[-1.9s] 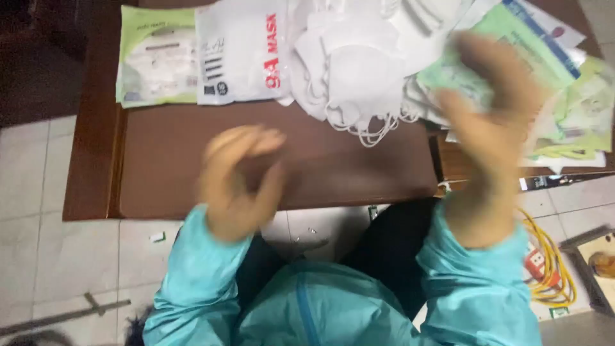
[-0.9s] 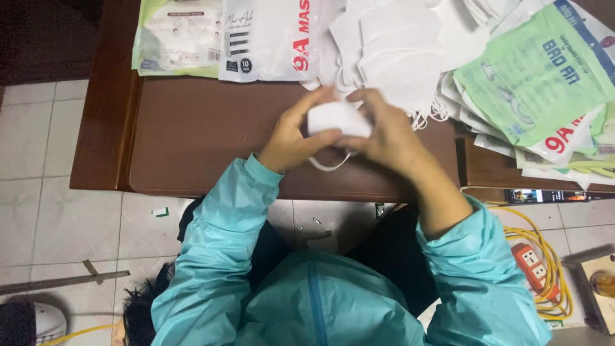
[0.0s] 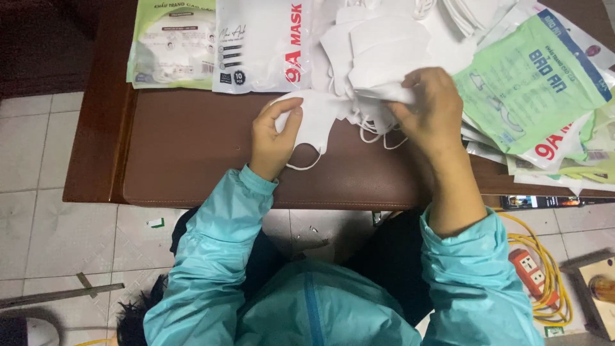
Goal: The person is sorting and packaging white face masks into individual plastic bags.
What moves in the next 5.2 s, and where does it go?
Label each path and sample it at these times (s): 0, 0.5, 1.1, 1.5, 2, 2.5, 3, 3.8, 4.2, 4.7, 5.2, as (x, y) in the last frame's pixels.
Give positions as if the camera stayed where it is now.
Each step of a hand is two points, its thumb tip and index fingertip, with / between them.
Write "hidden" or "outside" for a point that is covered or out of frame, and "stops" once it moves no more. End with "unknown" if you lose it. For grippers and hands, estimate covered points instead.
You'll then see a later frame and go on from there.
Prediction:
stack of white face masks: (309, 120) (309, 123) (308, 123) (331, 147) (317, 124) (317, 108) (322, 120) (317, 117) (308, 117) (322, 131) (324, 128)
white face mask: (384, 96) (369, 114) (368, 126) (344, 144) hidden hidden hidden hidden hidden hidden hidden
white face mask: hidden hidden hidden hidden hidden hidden (389, 78) (386, 84) (368, 115) hidden hidden
white face mask: hidden hidden hidden hidden hidden hidden hidden hidden hidden (400, 64) (388, 77)
left hand: (298, 111)/(303, 102) (300, 112)/(304, 106) (300, 111)/(305, 105) (314, 120)/(327, 119) (275, 101)/(290, 98) (281, 95)/(273, 68) (305, 117)/(314, 104) (300, 114)/(308, 100) (294, 100)/(305, 100) (306, 113)/(304, 112) (310, 122)/(316, 111)
right hand: (391, 105)/(407, 88) (383, 104)/(394, 92) (377, 119)/(386, 103) (352, 140)/(354, 133) (355, 117)/(358, 110) (358, 101)/(355, 95) (394, 101)/(416, 58) (401, 94)/(409, 89) (380, 110)/(390, 84) (377, 96)/(379, 80) (391, 87)/(422, 38)

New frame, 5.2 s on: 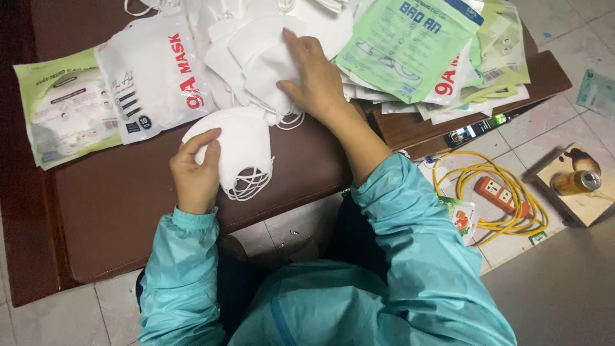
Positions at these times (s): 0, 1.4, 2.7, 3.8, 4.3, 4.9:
white face mask: hidden (270, 67) (252, 102) hidden hidden hidden
white face mask: hidden hidden (264, 46) (265, 67) (264, 56) (223, 124)
left hand: (216, 146)/(218, 133) (207, 138)/(198, 123) (193, 134)/(209, 132) (217, 146)/(219, 132) (210, 143)/(212, 130) (209, 139)/(210, 131)
right hand: (284, 84)/(287, 31) (270, 99)/(267, 75) (282, 94)/(282, 52) (285, 77)/(296, 18) (287, 75)/(287, 61) (257, 102)/(258, 62)

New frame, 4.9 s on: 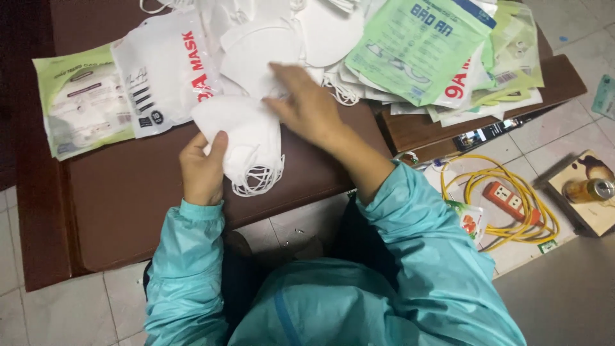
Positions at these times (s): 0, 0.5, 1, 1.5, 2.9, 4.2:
stack of white face masks: (242, 139) (243, 142) (247, 143) (241, 148) (179, 132) (229, 135)
white face mask: (261, 58) (260, 64) (271, 68) (231, 127) hidden hidden
white face mask: hidden hidden hidden hidden (248, 98) (297, 109)
left hand: (222, 137)/(222, 129) (228, 150)/(191, 108) (228, 148)/(231, 134) (197, 132)/(224, 135) (156, 143)/(138, 128) (213, 138)/(211, 125)
right hand: (269, 102)/(271, 63) (278, 86)/(294, 20) (305, 55)/(303, 34) (273, 110)/(272, 103) (253, 90)/(248, 68) (298, 90)/(307, 68)

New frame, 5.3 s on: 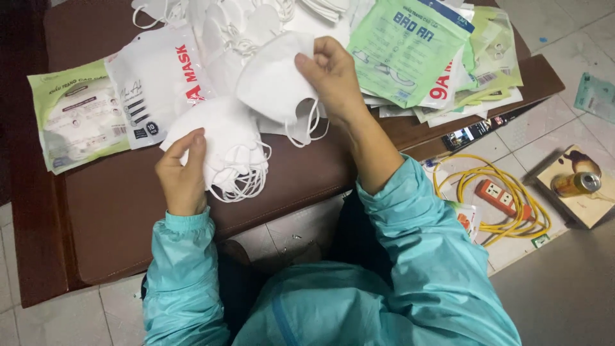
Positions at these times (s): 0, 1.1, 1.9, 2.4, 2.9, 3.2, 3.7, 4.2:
stack of white face masks: (217, 142) (225, 139) (223, 161) (224, 152) (228, 153) (233, 154) (229, 152) (215, 142)
left hand: (202, 137)/(201, 132) (159, 141)/(184, 128) (152, 156)/(188, 124) (156, 157)/(191, 120) (170, 155)/(206, 126) (196, 152)/(214, 133) (258, 182)/(213, 119) (195, 142)/(196, 129)
right hand: (300, 57)/(305, 50) (248, 154)/(247, 133) (241, 170)/(229, 102) (238, 163)/(230, 92) (235, 156)/(228, 96) (237, 156)/(228, 100) (244, 166)/(222, 108) (253, 122)/(246, 86)

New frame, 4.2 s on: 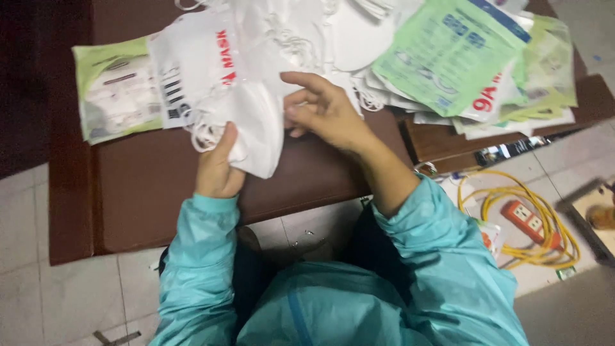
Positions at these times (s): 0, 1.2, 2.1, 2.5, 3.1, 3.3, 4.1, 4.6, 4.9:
stack of white face masks: (248, 127) (252, 134) (258, 133) stops
left hand: (229, 125)/(231, 112) (234, 133)/(245, 119) (236, 131)/(242, 115) stops
right hand: (290, 111)/(286, 74) (289, 117)/(279, 110) (290, 117)/(281, 99) (291, 113)/(280, 101) (287, 124)/(285, 78) (287, 122)/(276, 111) (289, 117)/(278, 102) stops

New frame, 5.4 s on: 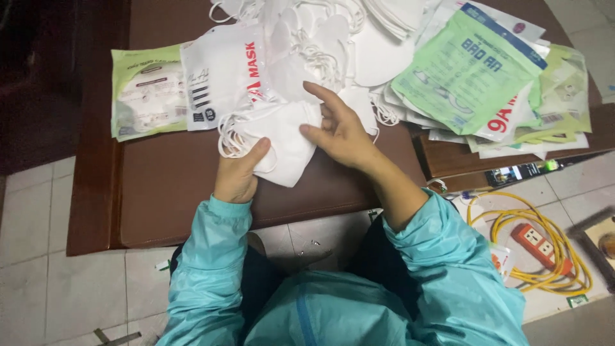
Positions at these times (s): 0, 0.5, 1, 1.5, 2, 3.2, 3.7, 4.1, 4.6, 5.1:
stack of white face masks: (279, 139) (273, 127) (266, 126) (216, 128) (284, 147) (316, 168) (325, 167) (331, 168) (327, 168) (317, 172)
green Bao An plastic bag: (469, 69) (487, 65) (496, 83) (312, 162) (269, 170) (269, 170) (270, 163) (276, 162) (269, 163) (282, 165)
left hand: (271, 143)/(251, 116) (260, 136)/(248, 112) (251, 134)/(240, 112) (195, 139)/(203, 110) (287, 150)/(259, 138) (296, 167)/(291, 158) (287, 164)/(291, 157) (298, 170)/(298, 156) (294, 173)/(290, 159) (300, 174)/(299, 158)
right hand: (304, 129)/(307, 83) (443, 103)/(442, 78) (442, 89)/(442, 70) (272, 133)/(267, 119) (295, 144)/(298, 133) (324, 166)/(328, 144) (308, 178)/(299, 169) (299, 179)/(295, 171) (324, 175)/(351, 125) (314, 172)/(328, 141)

